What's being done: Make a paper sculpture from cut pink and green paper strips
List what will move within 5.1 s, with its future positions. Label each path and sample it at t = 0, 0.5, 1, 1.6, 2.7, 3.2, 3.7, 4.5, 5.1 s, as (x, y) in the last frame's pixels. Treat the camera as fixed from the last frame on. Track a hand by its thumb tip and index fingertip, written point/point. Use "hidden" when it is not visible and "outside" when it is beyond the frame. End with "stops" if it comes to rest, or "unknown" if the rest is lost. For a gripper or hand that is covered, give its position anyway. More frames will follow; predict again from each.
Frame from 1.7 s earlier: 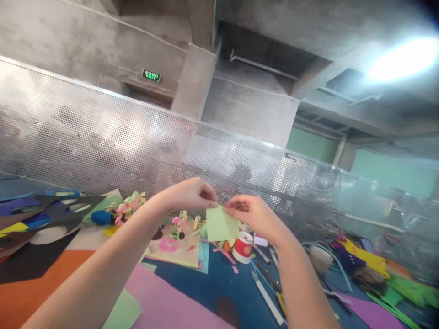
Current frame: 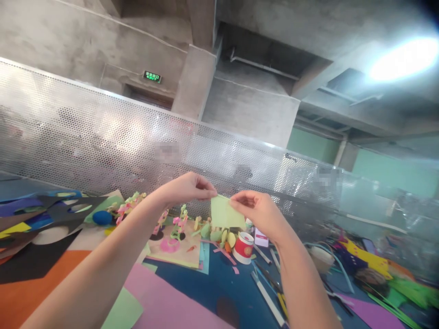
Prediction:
light green paper piece: (226, 213) (225, 211) (225, 207) (221, 209) (225, 208) (221, 212) (222, 205) (236, 211) (229, 210)
left hand: (218, 195)/(216, 199) (219, 195)/(218, 194) (220, 188)/(218, 194) (220, 192)/(219, 195) (223, 194)/(223, 194) (224, 196)/(223, 194) (223, 196)/(230, 196) (229, 199)/(230, 204) (227, 198)/(227, 202)
right hand: (230, 202)/(229, 203) (229, 201)/(230, 203) (232, 197)/(232, 199) (228, 201)/(227, 203) (230, 203)/(228, 203) (225, 210)/(225, 208) (227, 204)/(229, 206) (227, 213)/(226, 211) (224, 211)/(223, 210)

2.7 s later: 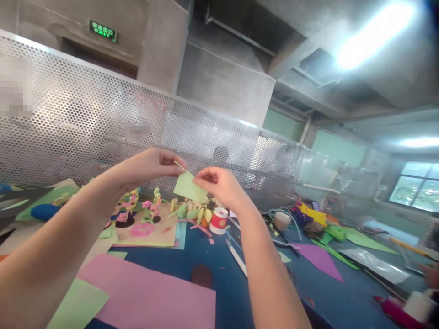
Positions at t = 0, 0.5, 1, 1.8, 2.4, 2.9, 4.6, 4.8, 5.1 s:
light green paper piece: (190, 186) (186, 191) (186, 182) (199, 187) (192, 187) (182, 177) (180, 183) stops
left hand: (187, 172)/(189, 172) (188, 173)/(189, 171) (187, 173)/(195, 173) (190, 175)/(191, 180) (188, 174)/(189, 178) (180, 170)/(184, 174) (183, 167)/(182, 180) unknown
right hand: (195, 180)/(194, 181) (190, 188)/(191, 186) (191, 181)/(194, 183) (190, 190)/(189, 189) (185, 188)/(185, 187) (179, 181)/(185, 187) (183, 188)/(189, 186) (185, 185)/(185, 189) (185, 188)/(187, 191)

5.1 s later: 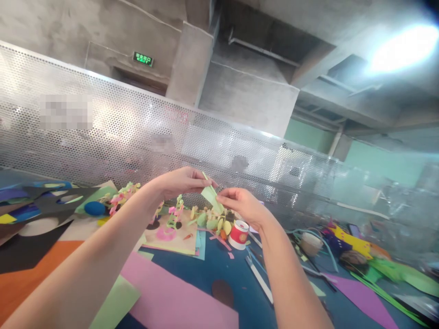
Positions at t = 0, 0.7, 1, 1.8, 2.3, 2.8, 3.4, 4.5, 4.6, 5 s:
light green paper piece: (211, 196) (211, 194) (213, 192) (211, 191) (212, 186) (215, 183) (225, 214) (228, 279) stops
dark blue hot glue gun: hidden hidden hidden hidden hidden hidden hidden outside outside (353, 320)
left hand: (213, 184)/(208, 195) (212, 185)/(214, 187) (212, 180)/(214, 184) (212, 180)/(215, 184) (213, 181)/(218, 182) (213, 178)/(220, 179) (219, 223)/(224, 220) (231, 285)/(230, 282) stops
right hand: (215, 199)/(216, 201) (212, 200)/(217, 199) (218, 195)/(217, 197) (215, 199)/(214, 200) (211, 200)/(215, 199) (214, 197)/(215, 199) (229, 224)/(229, 223) outside outside outside

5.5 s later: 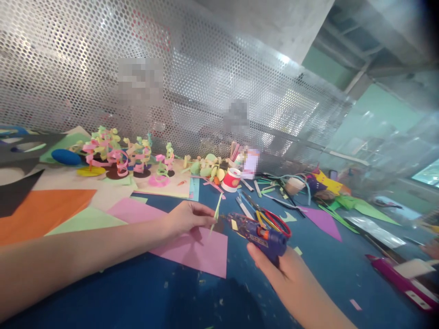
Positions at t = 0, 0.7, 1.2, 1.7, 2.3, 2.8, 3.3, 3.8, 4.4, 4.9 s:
light green paper piece: (215, 217) (216, 215) (215, 216) (223, 217) (218, 204) (205, 200) (206, 202) (209, 199) stops
dark blue hot glue gun: (261, 238) (255, 235) (318, 238) (331, 255) (321, 260) stops
left hand: (219, 222)/(218, 219) (218, 222)/(218, 218) (217, 220)/(217, 216) (223, 223)/(222, 210) (210, 214)/(209, 208) (203, 201)/(204, 202) (204, 207)/(203, 205) stops
right hand: (250, 245)/(244, 242) (244, 243)/(238, 244) (301, 250)/(300, 252) (314, 246)/(319, 244) (212, 207)/(212, 213) (206, 195)/(205, 202) (205, 200)/(205, 207) (207, 201)/(205, 208) (206, 201)/(208, 209) (212, 196)/(208, 198)

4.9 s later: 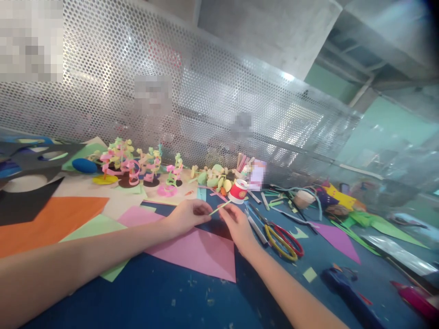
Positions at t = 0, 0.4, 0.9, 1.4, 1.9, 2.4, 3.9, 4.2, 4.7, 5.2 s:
light green paper piece: (219, 208) (220, 209) (221, 209) (222, 209) (221, 211) (218, 213) (206, 198) (204, 186) (207, 197) (206, 199)
red and yellow scissors: (280, 239) (280, 239) (280, 239) (280, 239) (280, 239) (280, 239) (301, 212) (269, 206) (248, 218) (248, 218)
left hand: (212, 218)/(213, 215) (212, 219)/(213, 216) (213, 218)/(213, 216) (213, 217)/(213, 216) (214, 218)/(214, 217) (213, 207)/(213, 219) (208, 204)/(209, 200) (206, 188)/(205, 193) (211, 193)/(214, 199) (213, 194)/(215, 201)
right hand: (221, 208)/(217, 210) (222, 206)/(219, 210) (219, 209)/(217, 212) (219, 209)/(217, 212) (217, 212)/(215, 214) (219, 210)/(217, 214) (287, 203)/(285, 208) (257, 196)/(253, 216) (232, 208)/(241, 227) (230, 204)/(236, 223)

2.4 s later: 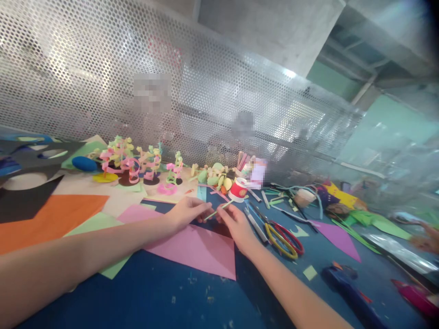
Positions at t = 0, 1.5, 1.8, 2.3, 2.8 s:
light green paper piece: (218, 211) (206, 196) (204, 184) (207, 195) (206, 197)
red and yellow scissors: (280, 237) (302, 210) (270, 203) (248, 216) (248, 215)
left hand: (213, 205)/(214, 217) (208, 202)/(210, 198) (206, 186)/(206, 191) (212, 191)/(214, 197) (213, 192)/(215, 199)
right hand: (219, 208)/(217, 212) (287, 201)/(285, 207) (257, 194)/(253, 214) (232, 206)/(242, 225) (230, 202)/(237, 221)

